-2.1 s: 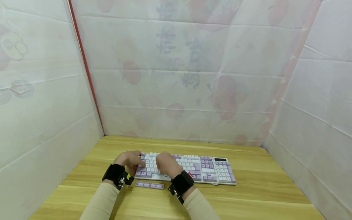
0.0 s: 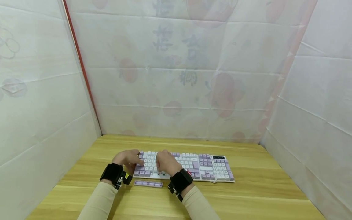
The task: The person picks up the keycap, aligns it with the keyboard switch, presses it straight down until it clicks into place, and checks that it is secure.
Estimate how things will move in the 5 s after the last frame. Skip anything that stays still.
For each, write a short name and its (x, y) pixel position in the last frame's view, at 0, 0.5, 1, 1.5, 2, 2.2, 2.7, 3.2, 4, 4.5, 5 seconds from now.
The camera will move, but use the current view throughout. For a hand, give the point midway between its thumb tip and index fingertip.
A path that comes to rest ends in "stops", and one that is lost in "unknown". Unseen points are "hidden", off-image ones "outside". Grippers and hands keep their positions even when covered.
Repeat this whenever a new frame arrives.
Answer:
right hand: (160, 173) (162, 171) (161, 171) (161, 170) (161, 172) (161, 172) (161, 172) (160, 171) (152, 178) (154, 184) (155, 188)

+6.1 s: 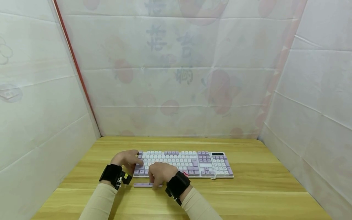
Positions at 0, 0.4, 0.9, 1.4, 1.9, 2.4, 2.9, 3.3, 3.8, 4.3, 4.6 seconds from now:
long purple spacebar keycap: (149, 185) (150, 183) (149, 186) (149, 183) (148, 185) (150, 183) (151, 183) (154, 180) (157, 176) (160, 175) (162, 173)
right hand: (156, 189) (157, 186) (156, 187) (154, 186) (151, 190) (153, 187) (154, 187) (156, 185) (159, 181) (163, 178) (165, 175)

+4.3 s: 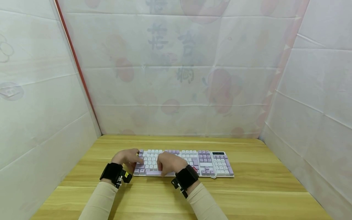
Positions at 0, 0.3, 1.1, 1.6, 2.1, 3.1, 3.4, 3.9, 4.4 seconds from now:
right hand: (163, 177) (165, 174) (168, 171) (170, 171) (170, 168) (164, 173) stops

